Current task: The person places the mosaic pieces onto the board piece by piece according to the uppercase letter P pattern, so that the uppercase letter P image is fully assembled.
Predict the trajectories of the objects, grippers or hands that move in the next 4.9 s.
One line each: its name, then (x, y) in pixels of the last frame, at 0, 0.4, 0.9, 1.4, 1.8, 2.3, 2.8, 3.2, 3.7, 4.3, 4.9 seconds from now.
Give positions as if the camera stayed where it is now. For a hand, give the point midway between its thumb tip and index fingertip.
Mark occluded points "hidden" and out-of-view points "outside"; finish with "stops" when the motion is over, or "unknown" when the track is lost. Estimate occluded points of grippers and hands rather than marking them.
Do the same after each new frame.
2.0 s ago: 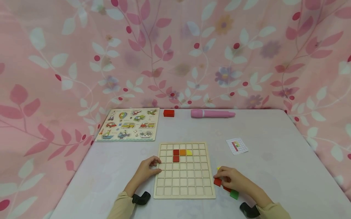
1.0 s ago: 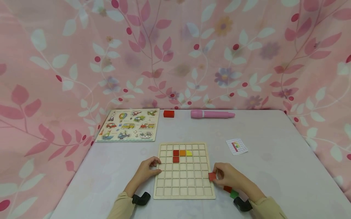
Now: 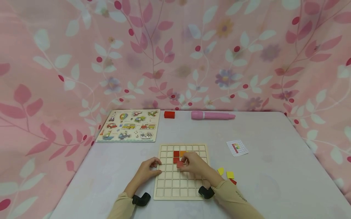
right hand: (179, 168) (176, 169) (176, 170) (176, 170) (178, 166) (203, 165) (222, 183) (227, 189) (225, 189) (227, 193) (224, 189)

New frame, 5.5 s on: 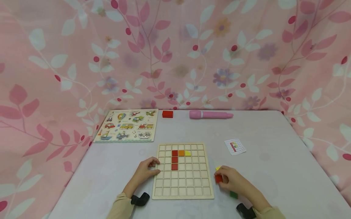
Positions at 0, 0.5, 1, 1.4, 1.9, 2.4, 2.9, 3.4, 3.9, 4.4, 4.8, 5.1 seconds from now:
red square tile: (218, 179) (198, 173) (180, 173) (176, 174) stops
right hand: (216, 181) (195, 175) (176, 175) (174, 175) (171, 175) (178, 170) (202, 163) (228, 166) (231, 176) (230, 182) (230, 184) (230, 185)

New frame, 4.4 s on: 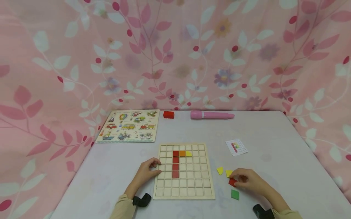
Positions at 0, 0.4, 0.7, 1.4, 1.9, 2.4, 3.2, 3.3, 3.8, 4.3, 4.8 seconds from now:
red square tile: (233, 182) (233, 183) (233, 183) (234, 184) (222, 177) (204, 171) (178, 180) (177, 182) stops
right hand: (231, 182) (231, 184) (231, 186) (232, 186) (221, 179) (203, 174) (175, 182) (174, 184) (173, 184) (172, 181) (177, 181)

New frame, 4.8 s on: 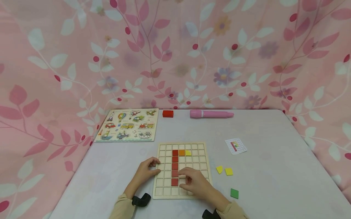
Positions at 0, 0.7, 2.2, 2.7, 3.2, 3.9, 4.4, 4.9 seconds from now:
green square tile: (234, 193) (234, 193) (233, 191) (234, 191) (229, 175) (196, 165) (184, 165) (183, 166)
right hand: (177, 181) (219, 188) (233, 194) (232, 194) (229, 178) (193, 167) (182, 167) (181, 167)

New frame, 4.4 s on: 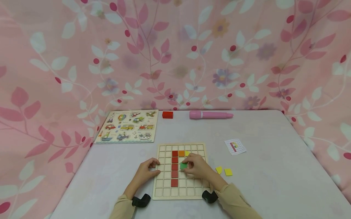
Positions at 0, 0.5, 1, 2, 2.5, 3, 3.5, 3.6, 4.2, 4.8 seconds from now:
yellow quarter-circle tile: (219, 170) (219, 170) (219, 170) (219, 170) (219, 170) (219, 170) (219, 170) (219, 170) (218, 170) (208, 164)
right hand: (182, 168) (180, 168) (179, 168) (180, 167) (190, 161) (215, 162) (219, 169) (218, 170) (216, 172) (206, 167)

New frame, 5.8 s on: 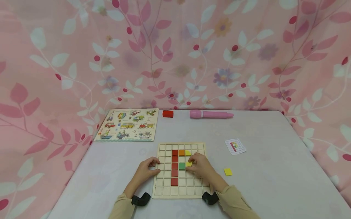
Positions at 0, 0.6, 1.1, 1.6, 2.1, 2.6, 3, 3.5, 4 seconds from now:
yellow square tile: (228, 172) (228, 172) (228, 172) (228, 172) (228, 172) (228, 169) (221, 164) (199, 159) hidden
right hand: (185, 167) (185, 167) (186, 167) (205, 162) (223, 170) (225, 172) (218, 166) (197, 161) unknown

